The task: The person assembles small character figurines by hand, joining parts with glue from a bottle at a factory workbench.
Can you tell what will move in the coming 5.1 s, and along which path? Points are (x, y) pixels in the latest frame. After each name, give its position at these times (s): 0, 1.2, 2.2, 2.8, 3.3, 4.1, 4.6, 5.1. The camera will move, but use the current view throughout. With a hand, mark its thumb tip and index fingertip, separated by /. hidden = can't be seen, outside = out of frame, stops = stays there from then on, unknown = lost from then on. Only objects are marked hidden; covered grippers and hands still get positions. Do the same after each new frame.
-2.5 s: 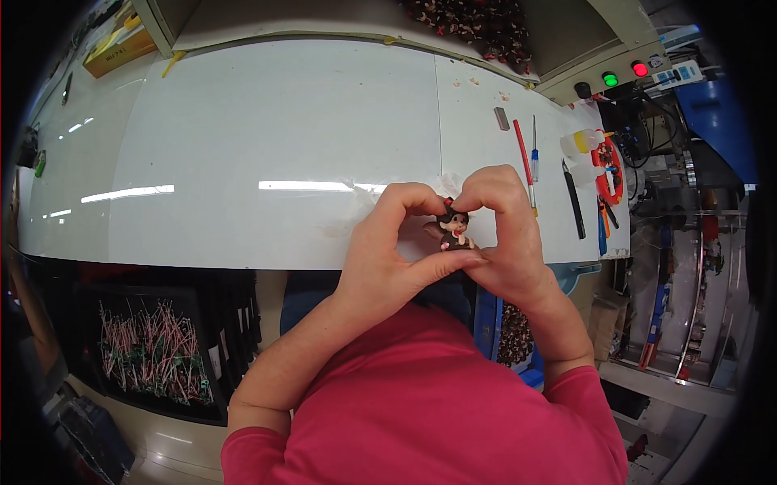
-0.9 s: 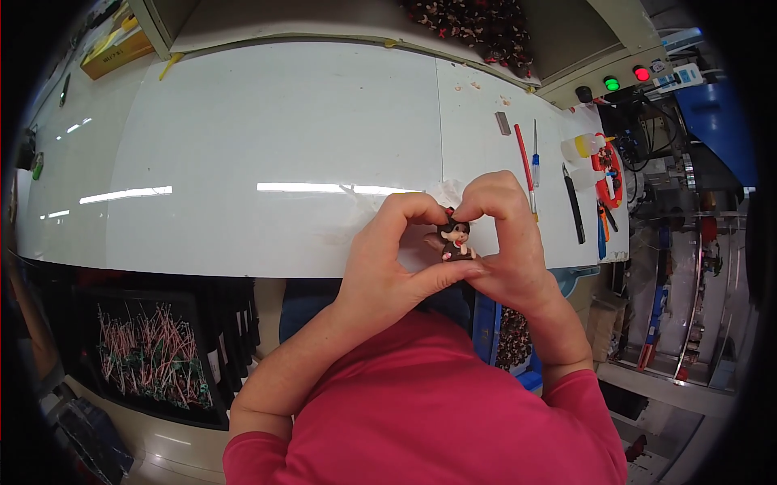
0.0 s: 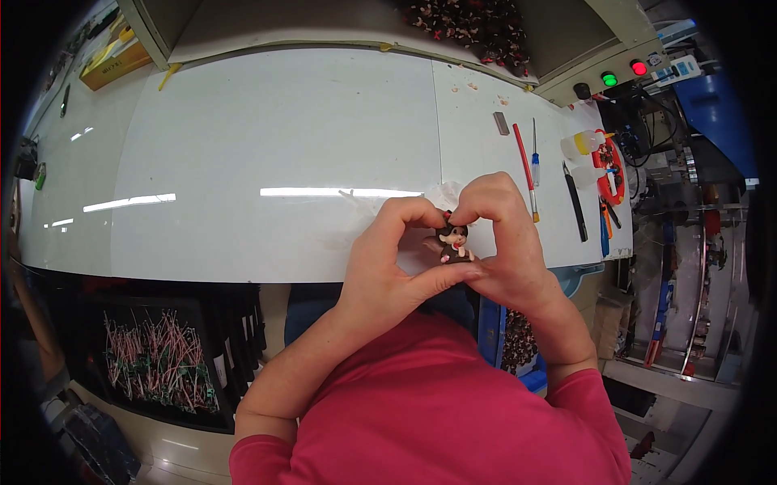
small brown monkey figurine: (453, 241) (453, 244) hidden (451, 241) (456, 238) (429, 246) (443, 251) (443, 258)

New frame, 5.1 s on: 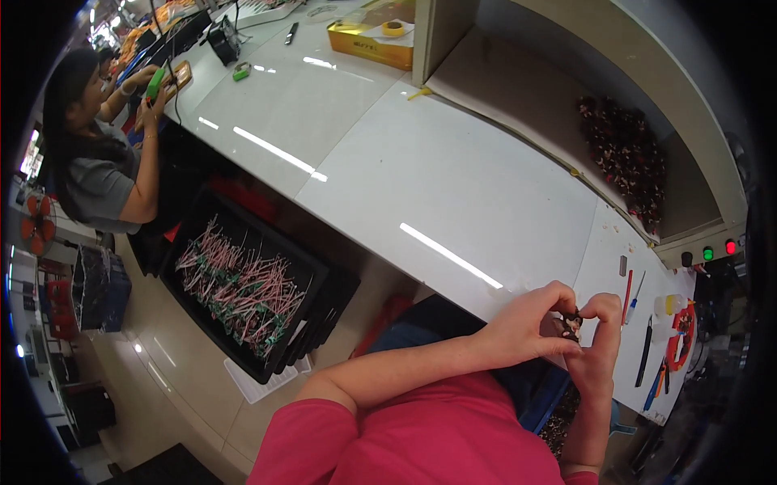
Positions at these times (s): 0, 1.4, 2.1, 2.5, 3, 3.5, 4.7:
small brown monkey figurine: (571, 327) (580, 325) (585, 319) stops
left hand: (574, 352)/(569, 309) (575, 349)/(576, 305) (581, 342)/(579, 298) (581, 333)/(589, 292) (579, 335)/(587, 295) (580, 337)/(590, 296) (580, 339)/(578, 300)
right hand: (557, 333)/(585, 314) (573, 328)/(597, 309) (572, 322)/(600, 306) (568, 316)/(599, 302) (571, 316)/(601, 300) stops

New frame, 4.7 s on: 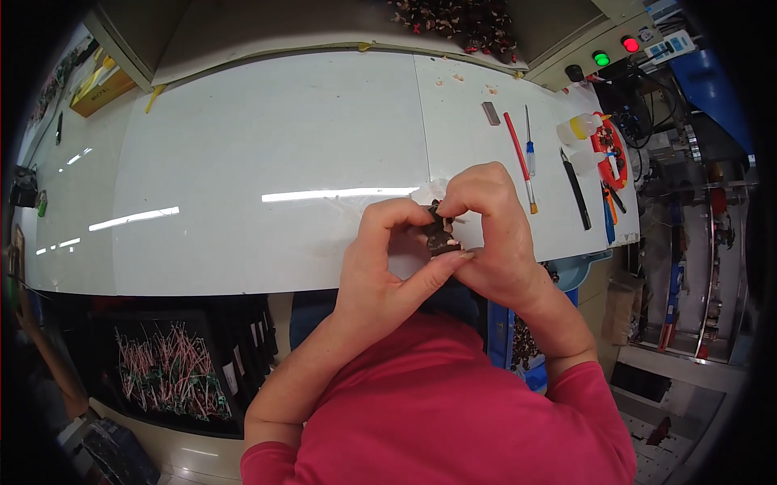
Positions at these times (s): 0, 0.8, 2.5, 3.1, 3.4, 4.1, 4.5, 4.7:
small brown monkey figurine: (441, 230) (445, 237) (449, 236) (445, 239) (452, 242) (442, 239) (438, 231) (444, 229)
left hand: (456, 261)/(420, 214) (455, 266)/(428, 225) (464, 262)/(432, 215) (460, 267)/(435, 229) (464, 269)/(442, 225) (450, 265)/(426, 209) (447, 264)/(422, 190) (452, 263)/(433, 193)
right hand: (434, 233)/(447, 207) (436, 240)/(452, 220) (409, 256)/(460, 208) (425, 246)/(460, 222) (432, 245)/(461, 222) (430, 243)/(456, 217) (441, 236)/(460, 202) (446, 232)/(468, 201)

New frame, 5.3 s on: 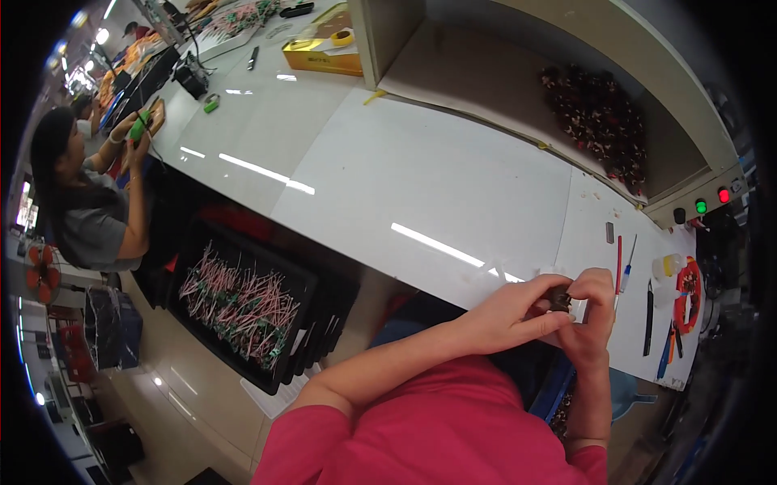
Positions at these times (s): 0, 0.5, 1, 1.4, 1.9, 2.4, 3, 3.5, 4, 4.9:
small brown monkey figurine: (560, 299) (548, 297) (555, 303) (556, 304) (559, 307) (559, 309) (560, 311) (560, 314) (561, 316) (545, 326)
left hand: (556, 318)/(559, 276) (558, 316)/(555, 278) (564, 319)/(558, 289) (564, 317)/(557, 291) (563, 316)/(560, 293) (561, 320)/(560, 297) (565, 321)/(559, 296) (563, 323)/(561, 298) (563, 324)/(561, 301) (545, 342)/(561, 308)

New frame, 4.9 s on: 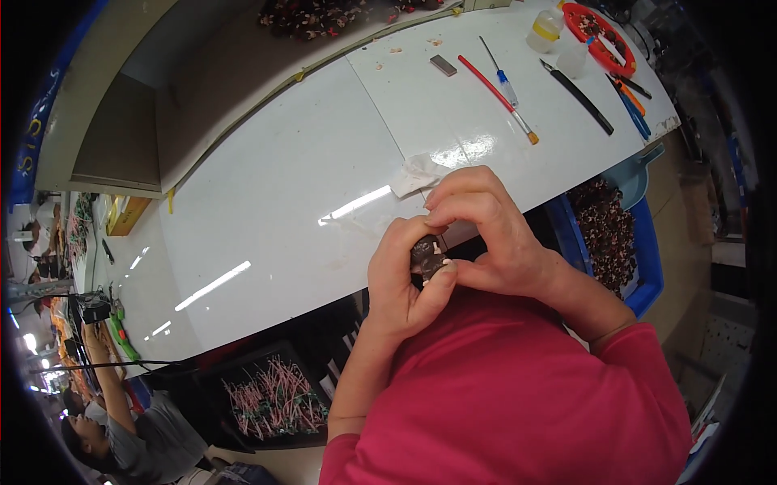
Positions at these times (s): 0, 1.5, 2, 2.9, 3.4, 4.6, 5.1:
small brown monkey figurine: (429, 257) (428, 243) (442, 239) (435, 232) (402, 268) (343, 255) (391, 236)
left hand: (453, 266)/(433, 220) (456, 247)/(432, 217) (459, 241)/(436, 216) (458, 235)/(436, 206) (418, 265)/(410, 221) (300, 275)/(361, 223) (414, 251)/(393, 203)
right hand: (438, 257)/(436, 215) (434, 253)/(425, 233) (440, 245)/(431, 223) (435, 237)/(425, 214) (409, 266)/(389, 257) (406, 272)/(410, 227) (410, 243)/(401, 216)

